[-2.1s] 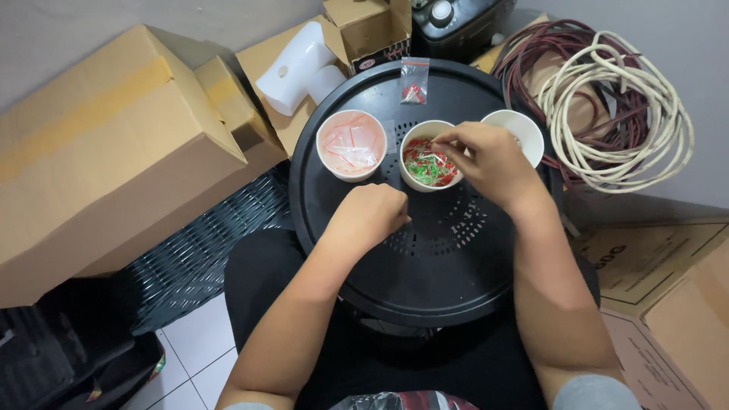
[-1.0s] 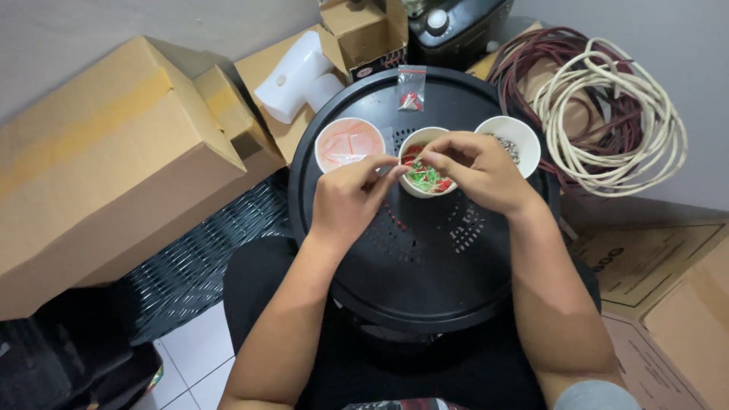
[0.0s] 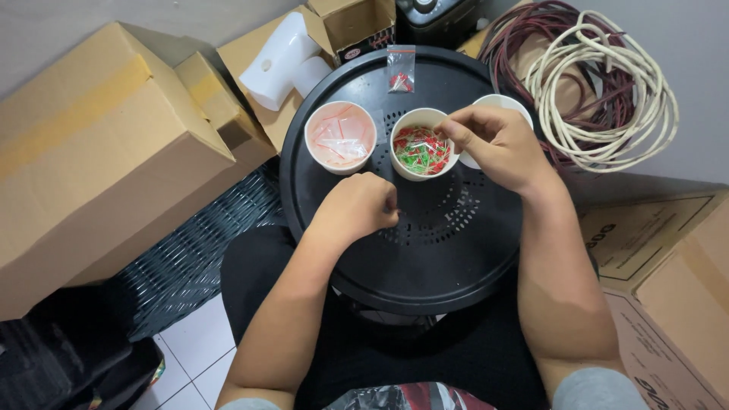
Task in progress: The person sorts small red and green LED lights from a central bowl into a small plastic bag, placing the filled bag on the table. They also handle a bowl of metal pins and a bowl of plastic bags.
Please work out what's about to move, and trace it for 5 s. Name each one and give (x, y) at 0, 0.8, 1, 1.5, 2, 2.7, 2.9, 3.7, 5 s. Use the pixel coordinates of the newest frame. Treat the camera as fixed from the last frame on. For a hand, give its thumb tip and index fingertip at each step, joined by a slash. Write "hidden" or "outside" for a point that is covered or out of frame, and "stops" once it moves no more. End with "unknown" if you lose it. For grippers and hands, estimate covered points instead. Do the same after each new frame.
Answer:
small red LED: hidden hidden hidden (414, 141) (416, 154) (411, 213) hidden hidden hidden
small red LED: hidden hidden hidden hidden hidden hidden hidden (406, 134) (429, 154)
left hand: (396, 216)/(388, 213) (401, 209)/(404, 203) (399, 204)/(402, 199) (398, 165)/(402, 153) (407, 164)/(413, 158) (404, 217)/(403, 211) (405, 214)/(408, 211) (404, 199)/(409, 195) (413, 168)/(419, 157)
right hand: (443, 120)/(438, 126) (405, 147)/(400, 140) (400, 145)/(397, 138) (420, 137)/(423, 135) (423, 152)/(427, 149) (442, 127)/(441, 120) (431, 129)/(434, 121) (408, 136)/(412, 131) (436, 157)/(437, 146)

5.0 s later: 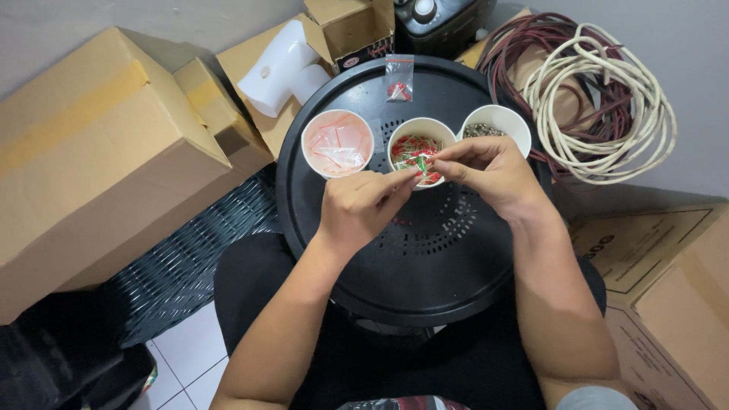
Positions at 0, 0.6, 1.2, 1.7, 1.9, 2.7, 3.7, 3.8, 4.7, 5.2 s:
small clear zip bag: hidden hidden hidden hidden hidden (334, 143) (396, 166) (400, 171) (402, 170) (390, 171)
small red LED: (426, 165) (412, 221) (423, 228) (416, 224) (416, 224) (416, 224) hidden hidden hidden hidden
left hand: (409, 179)/(415, 168) (407, 224)/(411, 216) (413, 224)/(413, 223) (335, 164)/(321, 147) (334, 164)/(327, 157) (343, 143)/(329, 149) (385, 166)/(378, 157) (393, 185)/(384, 156) (393, 181)/(381, 162) (399, 190)/(381, 158)
right hand: (433, 168)/(434, 157) (485, 110)/(477, 105) (479, 114)/(470, 113) (452, 120)/(447, 116) (445, 122)/(440, 118) (451, 124)/(447, 118) (404, 169)/(405, 160) (412, 162)/(412, 153) (411, 159)/(412, 152) (409, 164)/(408, 157)

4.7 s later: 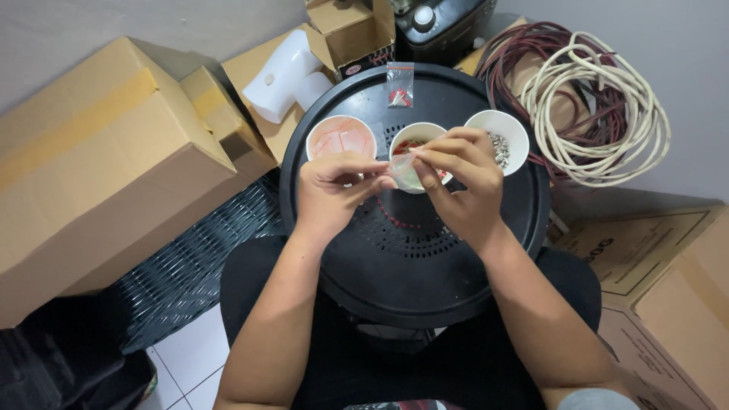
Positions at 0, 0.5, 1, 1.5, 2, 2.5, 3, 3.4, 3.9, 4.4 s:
small clear zip bag: (403, 171) (392, 172) (397, 168) (402, 175) (397, 177) (373, 177) (338, 171) (346, 171) (341, 177) (353, 179)
small red LED: hidden hidden hidden hidden hidden hidden hidden hidden (399, 149) (381, 161)
left hand: (394, 182)/(384, 164) (401, 190)/(383, 159) (399, 177)/(395, 171) (411, 188)/(402, 155) (412, 196)/(394, 146) (392, 189)/(378, 155) (359, 182)/(343, 147) (364, 184)/(352, 151) (367, 189)/(348, 151) (380, 189)/(364, 155)
right hand: (412, 160)/(413, 153) (410, 165)/(409, 158) (409, 169)/(408, 167) (413, 172)/(415, 166) (410, 173)/(410, 167) (393, 169)/(390, 160) (373, 192)/(378, 196) (376, 192)/(382, 196) (410, 152)/(404, 147) (393, 168)/(386, 161)

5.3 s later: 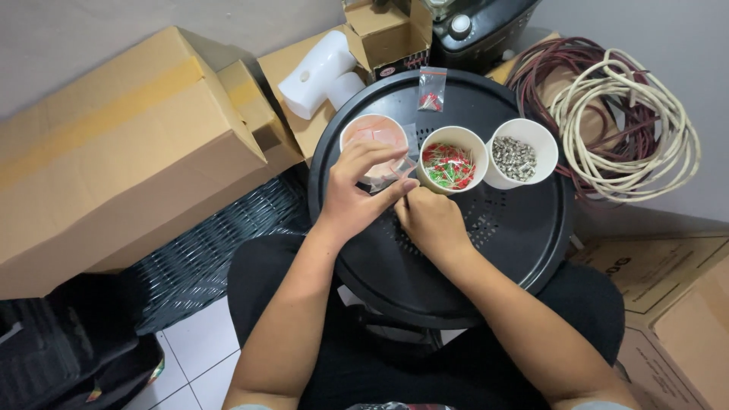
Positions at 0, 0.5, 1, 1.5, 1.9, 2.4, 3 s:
small clear zip bag: (390, 172) (403, 177) (395, 158) (395, 156) (400, 149) (422, 159) (411, 133)
left hand: (416, 181)/(405, 151) (428, 192)/(414, 158) (430, 160)/(415, 128) (429, 154)/(420, 129) (428, 153)/(414, 124) (442, 165)/(436, 140) (422, 138)/(426, 108)
right hand: (404, 198)/(414, 207) (447, 160)/(447, 153) (424, 195)/(420, 193) (402, 206)/(405, 204) (457, 153)/(457, 151) (457, 145)/(457, 137) (441, 156)/(433, 151)

